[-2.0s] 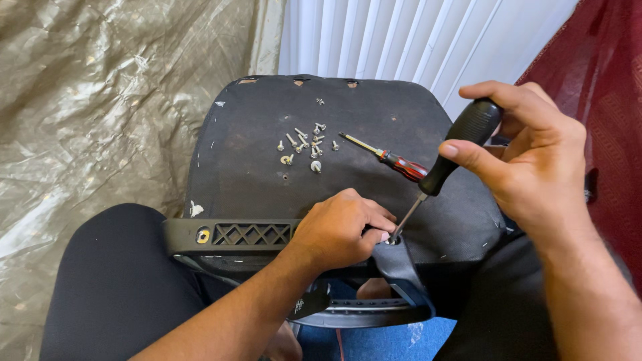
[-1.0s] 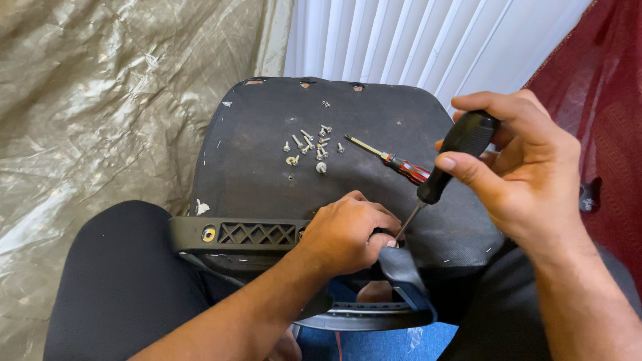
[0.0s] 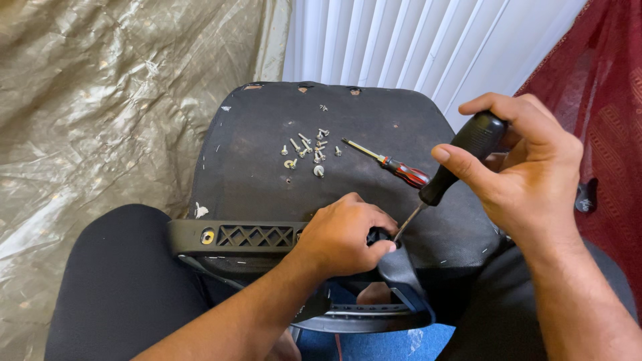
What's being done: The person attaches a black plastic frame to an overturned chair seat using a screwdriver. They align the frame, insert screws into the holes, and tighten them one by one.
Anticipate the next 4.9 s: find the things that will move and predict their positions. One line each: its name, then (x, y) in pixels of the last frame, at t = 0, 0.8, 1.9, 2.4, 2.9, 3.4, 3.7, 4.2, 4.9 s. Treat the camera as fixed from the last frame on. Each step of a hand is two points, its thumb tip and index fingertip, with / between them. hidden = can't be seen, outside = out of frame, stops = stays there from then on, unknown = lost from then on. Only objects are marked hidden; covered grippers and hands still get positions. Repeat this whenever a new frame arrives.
black-handled screwdriver: (448, 170) (441, 173) (446, 168) (448, 172) (444, 173) (439, 171) (434, 174) (437, 169) (438, 168)
left hand: (390, 250)/(394, 237) (390, 248)/(393, 235) (396, 254)/(393, 240) (391, 247)/(391, 238) (387, 245)/(391, 241) (379, 240)/(394, 238) (392, 250)/(395, 238) stops
right hand: (437, 149)/(461, 108) (437, 149)/(454, 107) (456, 154)/(462, 97) (447, 146)/(457, 111) (445, 163)/(457, 117) (458, 148)/(454, 90) (428, 154)/(444, 108) (454, 153)/(452, 98) (451, 155)/(456, 94)

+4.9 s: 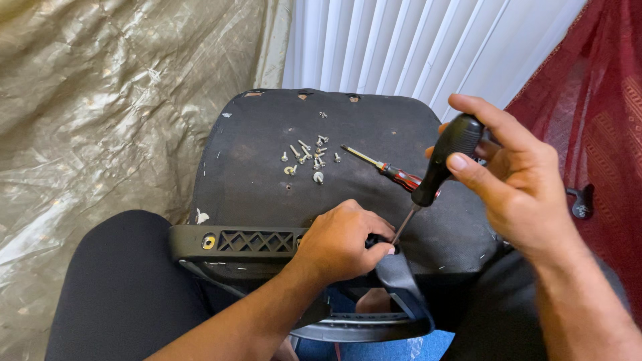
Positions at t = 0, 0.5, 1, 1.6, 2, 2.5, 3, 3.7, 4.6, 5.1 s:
black-handled screwdriver: (436, 174) (437, 178) (438, 176) (435, 180) (450, 180) (490, 182) (484, 181) (462, 187) (457, 195) (455, 194)
small silver screw: (302, 158) (302, 158) (302, 158) (302, 158) (302, 158) hidden hidden (304, 226) (305, 242) (310, 241)
left hand: (389, 252)/(393, 243) (384, 249)/(394, 243) (384, 247)/(392, 241) (385, 247)/(393, 242) (383, 249)/(392, 245) (323, 190)/(320, 181) (299, 160)/(305, 156) (305, 219)/(303, 218) (310, 233)/(312, 231) (312, 240)/(319, 242)
right hand: (450, 162)/(455, 102) (447, 170)/(453, 117) (442, 169)/(454, 107) (421, 173)/(445, 118) (453, 162)/(496, 98) (512, 151)/(540, 125) (509, 146)/(536, 116) (476, 151)/(505, 119) (471, 160)/(500, 127) (475, 156)/(500, 120)

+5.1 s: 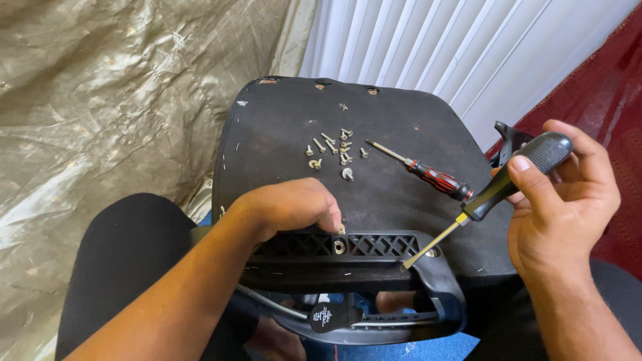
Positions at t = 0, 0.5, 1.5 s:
black-handled screwdriver: (491, 197) (477, 192) (439, 194)
small silver screw: (341, 230) (338, 234) (336, 248)
left hand: (332, 230)/(337, 233) (331, 233)/(336, 234) (333, 247)/(334, 247)
right hand: (518, 159)/(550, 125) (506, 159)/(535, 133) (465, 169)/(505, 132)

